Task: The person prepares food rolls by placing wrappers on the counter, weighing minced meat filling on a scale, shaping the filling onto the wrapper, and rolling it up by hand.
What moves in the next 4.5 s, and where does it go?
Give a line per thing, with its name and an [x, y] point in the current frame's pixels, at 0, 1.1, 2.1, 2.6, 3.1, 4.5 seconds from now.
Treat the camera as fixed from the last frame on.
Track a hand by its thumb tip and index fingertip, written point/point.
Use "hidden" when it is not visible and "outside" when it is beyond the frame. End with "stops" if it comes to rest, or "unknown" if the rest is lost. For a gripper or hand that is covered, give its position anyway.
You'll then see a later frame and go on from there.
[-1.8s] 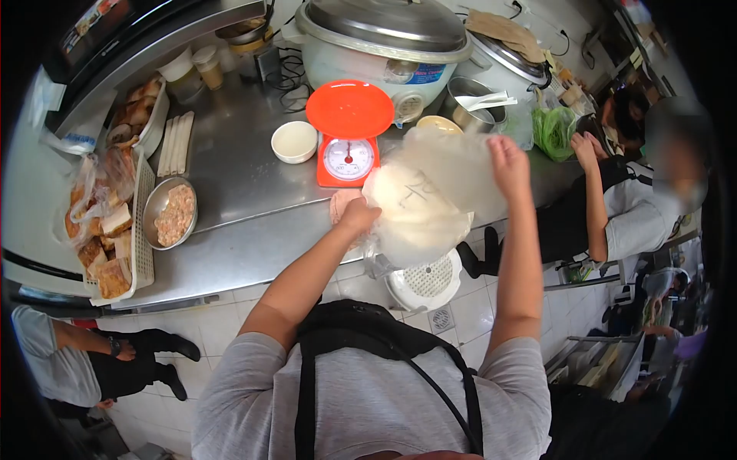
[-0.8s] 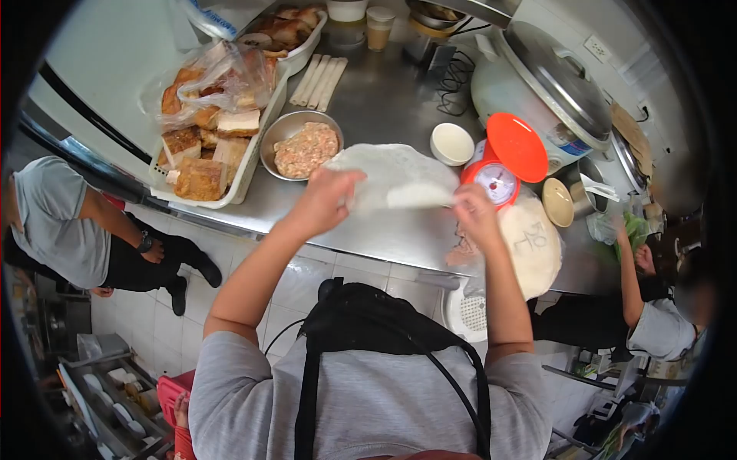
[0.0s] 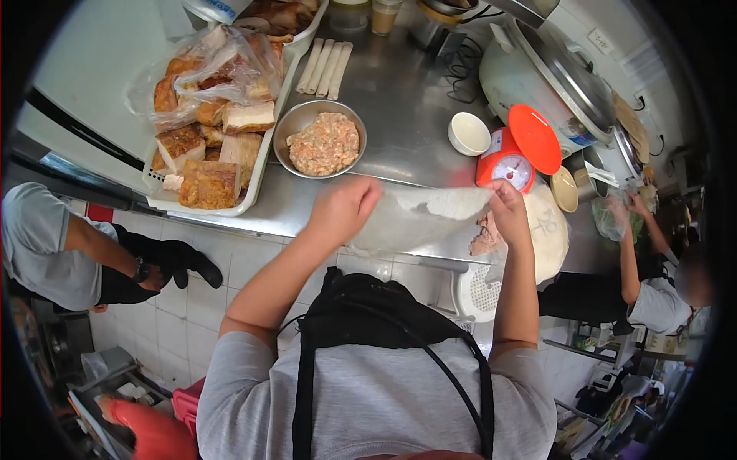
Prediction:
thin round wrapper: [417, 216] [387, 212] stops
portion of minced meat filling: hidden hidden hidden hidden [316, 139] [536, 132]
left hand: [374, 195]/[370, 191] [293, 150]/[297, 161] [308, 172]/[288, 153] [316, 171]/[296, 150] [316, 167]/[309, 150] [297, 158]/[309, 160]
right hand: [483, 195]/[480, 192] [336, 130]/[341, 117] [298, 148]/[294, 132] [305, 158]/[305, 135] [322, 149]/[324, 128] [537, 130]/[541, 123]

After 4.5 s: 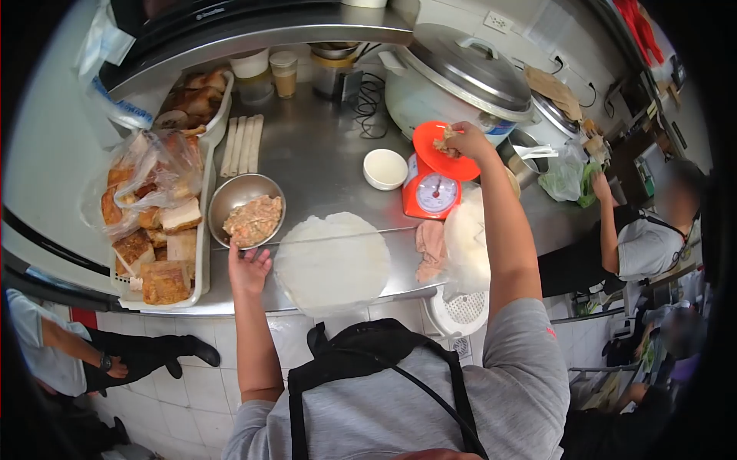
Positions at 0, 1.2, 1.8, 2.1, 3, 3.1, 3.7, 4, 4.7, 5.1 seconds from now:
portion of minced meat filling: [446, 143] [443, 146] [445, 149] [446, 151] [446, 151] [446, 151] [445, 151] [445, 151] [373, 193] [333, 266]
left hand: [231, 242]/[243, 241] [360, 222]/[357, 216] [381, 221]/[381, 217] [372, 225]/[371, 221] [301, 257]/[300, 252] [292, 261]/[291, 255] [302, 251]/[303, 247] [313, 257]/[313, 252] [281, 272]/[280, 267] [336, 279]/[324, 252]
right hand: [445, 141]/[450, 131] [450, 157]/[454, 142] [462, 143]/[458, 143] [472, 137]/[469, 140] [295, 154]/[294, 151] [268, 215]/[271, 213] [461, 148]/[464, 132] [462, 145]/[465, 132] [375, 202]/[373, 181] [328, 259]/[328, 253]

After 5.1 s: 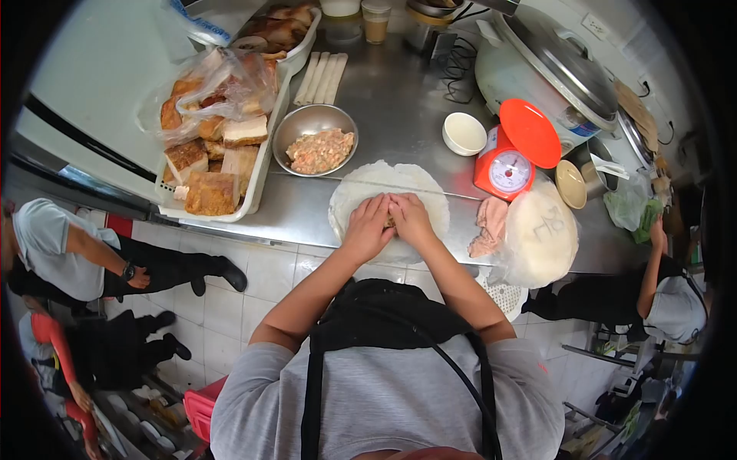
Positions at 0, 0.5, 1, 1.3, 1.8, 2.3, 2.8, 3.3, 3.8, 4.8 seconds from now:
portion of minced meat filling: [390, 215] [390, 215] [390, 210] [388, 211] [379, 209] [391, 208] [401, 209] [409, 212] [401, 210] [400, 212]
left hand: [391, 229]/[387, 198] [384, 224]/[387, 196] [381, 224]/[386, 196] [379, 218]/[382, 198] [375, 217]/[380, 197] [386, 217]/[386, 199] [395, 218]/[399, 199] [405, 216]/[407, 207] [393, 214]/[397, 203] [412, 219]/[417, 205]
right hand: [388, 207]/[390, 201] [389, 226]/[391, 206] [395, 224]/[393, 203] [389, 217]/[391, 203] [381, 221]/[383, 204] [388, 217]/[391, 202] [395, 222]/[400, 201] [413, 220]/[415, 206] [398, 221]/[400, 201] [417, 225]/[421, 209]

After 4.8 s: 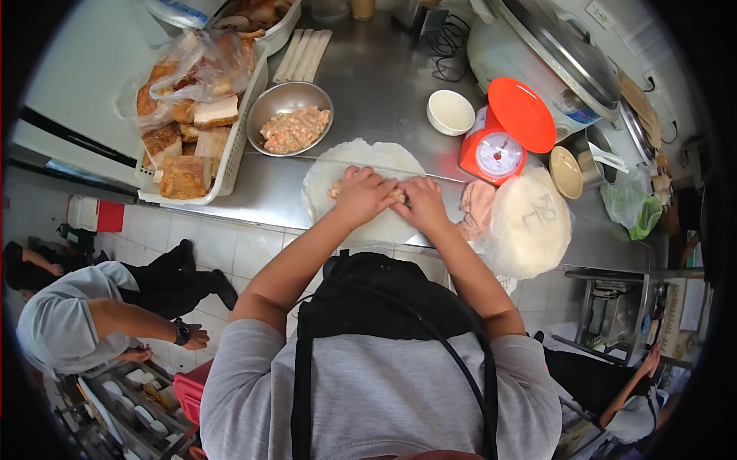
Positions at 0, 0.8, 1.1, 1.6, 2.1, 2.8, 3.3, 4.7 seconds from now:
portion of minced meat filling: [378, 193] [374, 192] [374, 192] [378, 192] [379, 194] [359, 188] stops
left hand: [388, 201]/[394, 187] [395, 202]/[399, 191] [400, 202]/[405, 190] [406, 204]/[407, 196] [365, 199]/[368, 186] [349, 192]/[353, 176] [340, 200]/[348, 179] [316, 194]/[319, 177]
right hand: [395, 208]/[400, 191] [403, 205]/[403, 190] [407, 209]/[409, 193] [412, 206]/[415, 192] [396, 210]/[399, 187] [357, 195]/[360, 183] [349, 198]/[351, 186] [326, 194]/[326, 181]

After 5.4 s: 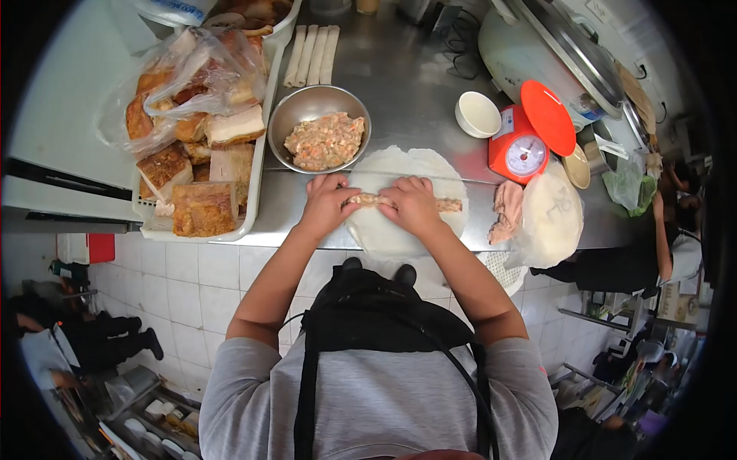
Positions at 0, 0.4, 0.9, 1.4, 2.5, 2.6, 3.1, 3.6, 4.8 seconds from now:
left hand: [355, 208]/[358, 192] [354, 210]/[357, 193] [395, 217]/[396, 190] [438, 214]/[444, 195] [362, 220]/[364, 194] [362, 240]/[371, 216] [368, 234]/[371, 228] [368, 197]/[363, 193] [370, 199]/[353, 182]
right hand: [385, 208]/[384, 197] [419, 210]/[419, 198] [443, 213]/[442, 199] [451, 214]/[451, 201] [411, 220]/[417, 195] [439, 223]/[449, 197] [430, 265]/[434, 236] [451, 219]/[450, 210] [387, 229]/[386, 213]

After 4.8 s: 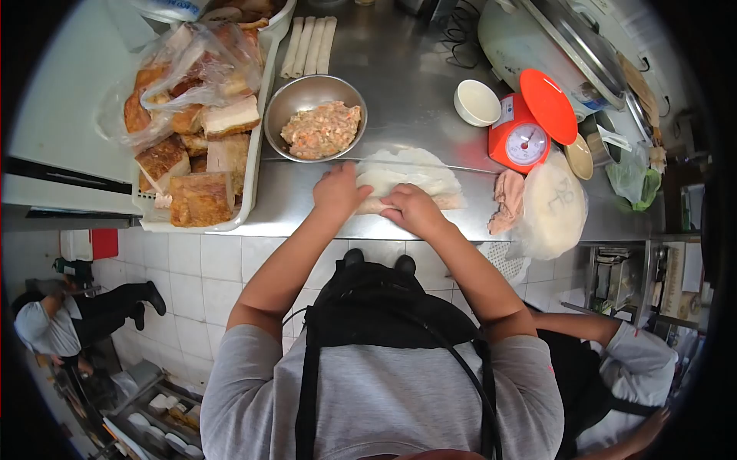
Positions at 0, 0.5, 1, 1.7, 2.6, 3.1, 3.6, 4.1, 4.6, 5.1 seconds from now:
left hand: [367, 188]/[350, 171] [399, 146]/[388, 154] [403, 154]/[386, 153] [402, 178]/[383, 155] [433, 182]/[414, 158] [434, 180]/[414, 158] [434, 179]/[414, 157] [433, 179]/[416, 161] [405, 174]/[404, 163] [366, 229]/[371, 212]
right hand: [384, 218]/[383, 201] [362, 218]/[365, 201] [340, 226]/[343, 208] [406, 223]/[410, 208] [431, 223]/[434, 209] [442, 228]/[445, 212] [431, 221]/[435, 207] [396, 224]/[403, 211] [386, 228]/[390, 213] [374, 228]/[377, 214]

